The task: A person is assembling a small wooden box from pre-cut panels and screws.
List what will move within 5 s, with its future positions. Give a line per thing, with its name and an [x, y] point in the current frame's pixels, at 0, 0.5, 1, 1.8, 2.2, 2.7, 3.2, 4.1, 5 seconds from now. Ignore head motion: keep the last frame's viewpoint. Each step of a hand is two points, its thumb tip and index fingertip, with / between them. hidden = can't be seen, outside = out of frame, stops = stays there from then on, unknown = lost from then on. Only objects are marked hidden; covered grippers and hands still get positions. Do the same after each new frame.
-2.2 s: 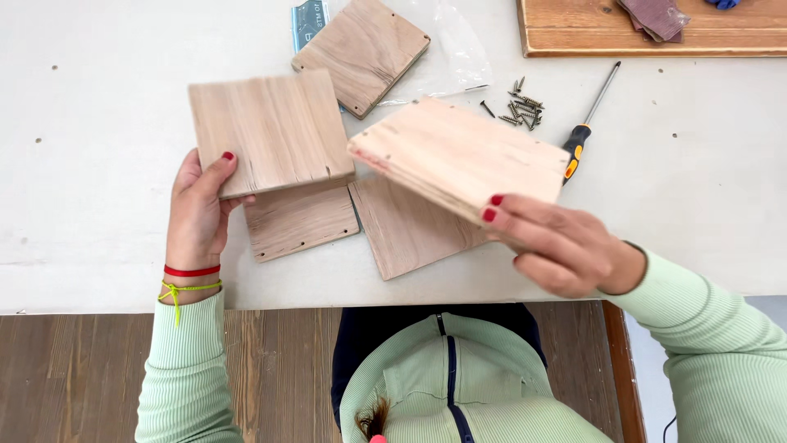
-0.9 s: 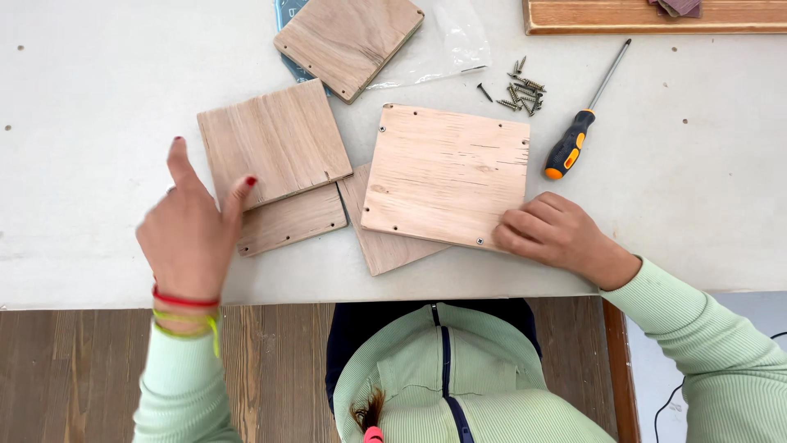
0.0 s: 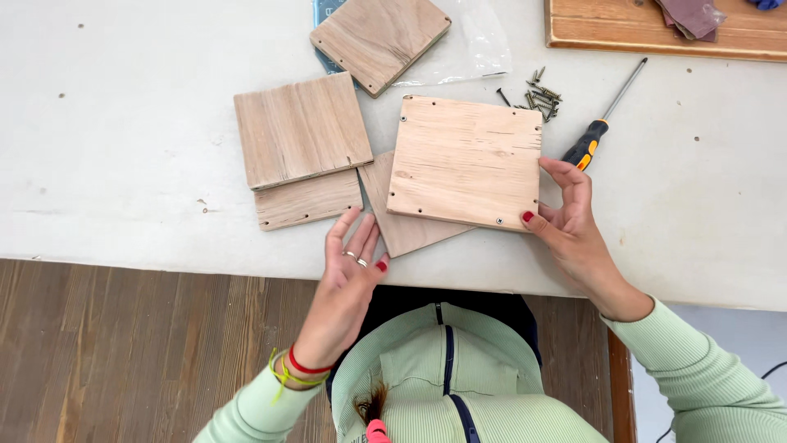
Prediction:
large pale wooden panel with drilled holes: [465, 162] [488, 156] [491, 154] [461, 175] [456, 176] [458, 174] [457, 169] [457, 182] [458, 181]
plain wooden panel with a green mark: [406, 221] [435, 216] [417, 215] [288, 143] [303, 151] stops
small metal screw: [499, 221] [527, 211] [535, 206] [506, 230] [497, 233] stops
small metal screw: [403, 118] [422, 112] [419, 114] [385, 149] [385, 146] [388, 143] [388, 143] hidden hidden
small metal screw: hidden hidden hidden hidden hidden hidden [540, 118] [492, 120] [505, 116]
left hand: [387, 271]/[357, 211] [390, 226]/[381, 201] [383, 235]/[399, 234] [292, 191]/[298, 200] [318, 217]/[332, 207] [473, 264]/[488, 237] [450, 218]/[468, 186] [460, 130]/[438, 121] [468, 118]/[444, 114]
right hand: [526, 210]/[554, 160] [549, 205]/[578, 142] [567, 200]/[581, 137] [536, 217]/[553, 171] [526, 219]/[537, 180] [524, 221]/[520, 198] [548, 118]/[543, 116] [511, 116]/[500, 118] [506, 117]/[516, 112]

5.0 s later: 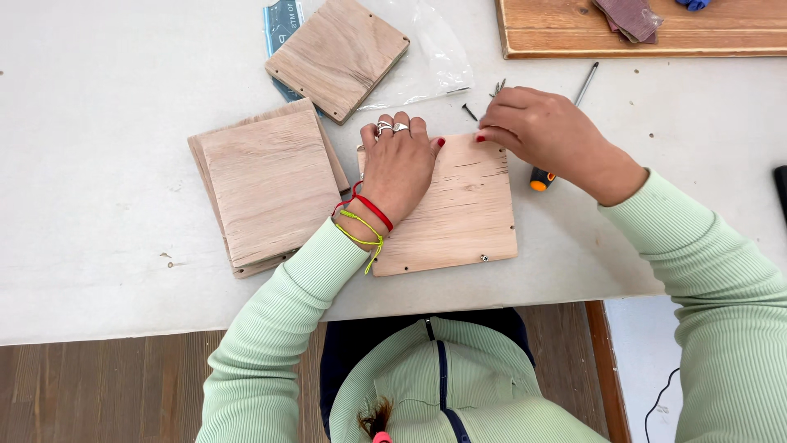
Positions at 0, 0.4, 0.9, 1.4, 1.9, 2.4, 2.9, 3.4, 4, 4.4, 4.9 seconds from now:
small metal screw: [483, 257] [483, 257] [483, 257] [483, 257] [483, 257] [483, 257] [483, 257] [483, 257] [483, 257] [468, 263] [470, 264]
small metal screw: [477, 135] [473, 140] [467, 141] [467, 141] [467, 141] [467, 141] [467, 141] [459, 144] hidden hidden hidden
left hand: [441, 140]/[417, 137] [442, 138]/[418, 135] [434, 139]/[412, 133] [431, 144]/[407, 140] [431, 144]/[407, 138] [430, 145]/[408, 139] [429, 147]/[408, 138] [429, 149]/[409, 141] [427, 165]/[419, 140] [454, 268]/[454, 199] [451, 271]/[455, 203]
right hand: [479, 138]/[488, 131] [479, 134]/[492, 129] [498, 107]/[498, 105] [519, 113]/[506, 107] [519, 109]/[514, 115] [520, 113]/[519, 115] [514, 118]/[511, 124] [461, 143]/[466, 141] [496, 164]/[480, 166] [485, 263]/[472, 254] [488, 263]/[482, 260]

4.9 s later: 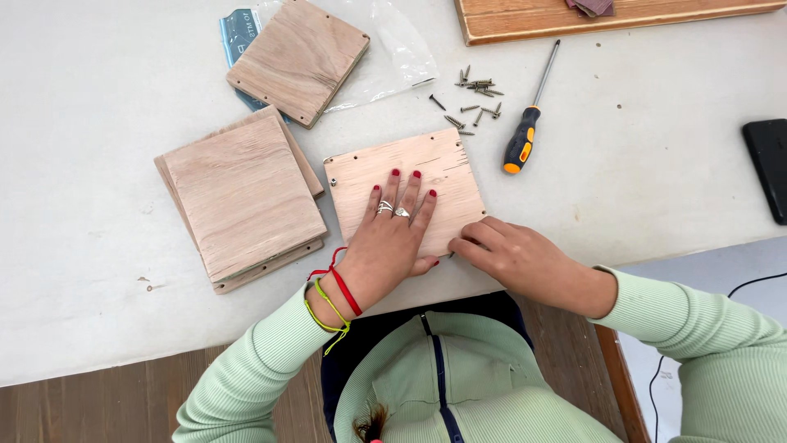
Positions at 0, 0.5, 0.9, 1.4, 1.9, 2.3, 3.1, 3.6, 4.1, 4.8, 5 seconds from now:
plain wooden panel with a green mark: [243, 197] [243, 197] [243, 197] [243, 197] [243, 197] [243, 197] [243, 197] [243, 197] [243, 197] [249, 185] [248, 180]
small metal screw: [451, 252] [497, 127] [500, 109] [507, 104] stops
small metal screw: [332, 181] [332, 181] [332, 181] [332, 181] [332, 181] [332, 181] [324, 182] [410, 136] [487, 95] [489, 110] [490, 110]
left hand: [435, 261]/[431, 194] [433, 261]/[431, 196] [417, 267]/[440, 200] [351, 236]/[339, 191] [292, 264]/[246, 204] [279, 261]/[240, 202] [395, 269]/[400, 228] [393, 267]/[399, 229] [377, 265]/[396, 232] [297, 240]/[254, 188] [275, 234]/[250, 186]
right hand: [468, 249]/[463, 247] [508, 139]/[497, 137] [514, 102]/[508, 102] [534, 121]/[525, 118] [543, 126]/[534, 121] [541, 123]/[534, 119] [342, 179]/[337, 180] [466, 80]/[453, 84] [497, 95]/[488, 95] [503, 120]/[493, 117] [503, 118]/[495, 115]

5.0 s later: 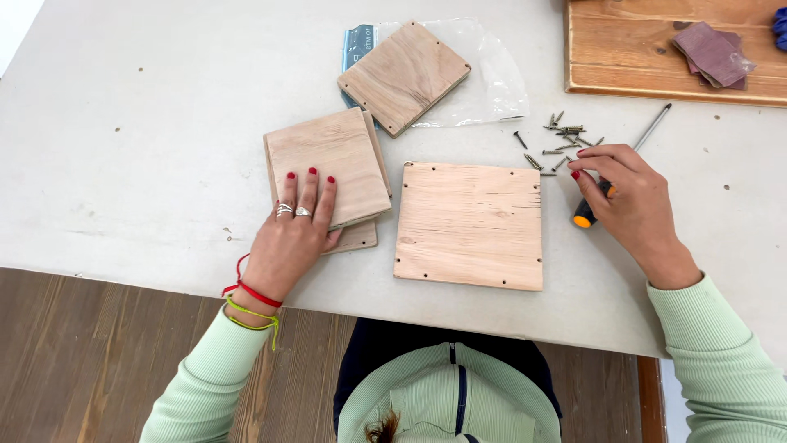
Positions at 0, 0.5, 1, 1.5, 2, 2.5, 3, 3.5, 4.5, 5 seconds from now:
plain wooden panel with a dark notch: [379, 158] [379, 158] [379, 158] [328, 168] [295, 124] [226, 140] [208, 176] [221, 183] [225, 188] [227, 186]
plain wooden panel with a green mark: [328, 172] [226, 116] [439, 104] [579, 88] [579, 92] [499, 136] [414, 158] [369, 161] stops
left hand: [337, 225]/[328, 178] [217, 170]/[204, 160] [363, 123]/[372, 91] [354, 218]/[348, 117] [320, 181]/[312, 68] [234, 185]/[180, 74] [226, 233]/[171, 121] [242, 248]/[189, 134] [247, 252]/[197, 139] [248, 252]/[204, 142]
right hand: [581, 172]/[573, 167] [559, 164]/[551, 158] [491, 140]/[489, 107] [601, 137]/[608, 126] [603, 144]/[611, 130] [538, 174]/[559, 163] [424, 205]/[454, 193] [375, 223]/[402, 227] [370, 227]/[394, 184] [368, 230]/[395, 178]

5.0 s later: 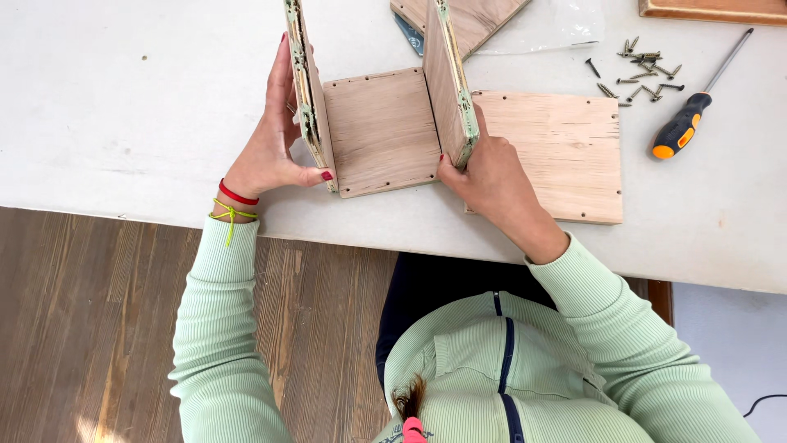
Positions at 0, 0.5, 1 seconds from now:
plain wooden panel with a dark notch: [312, 96] [333, 95] [291, 96]
left hand: [333, 175]/[285, 41] [353, 177]/[306, 73] [316, 161]/[311, 143]
right hand: [445, 159]/[474, 101] [442, 162]/[469, 107] [439, 162]/[463, 117]

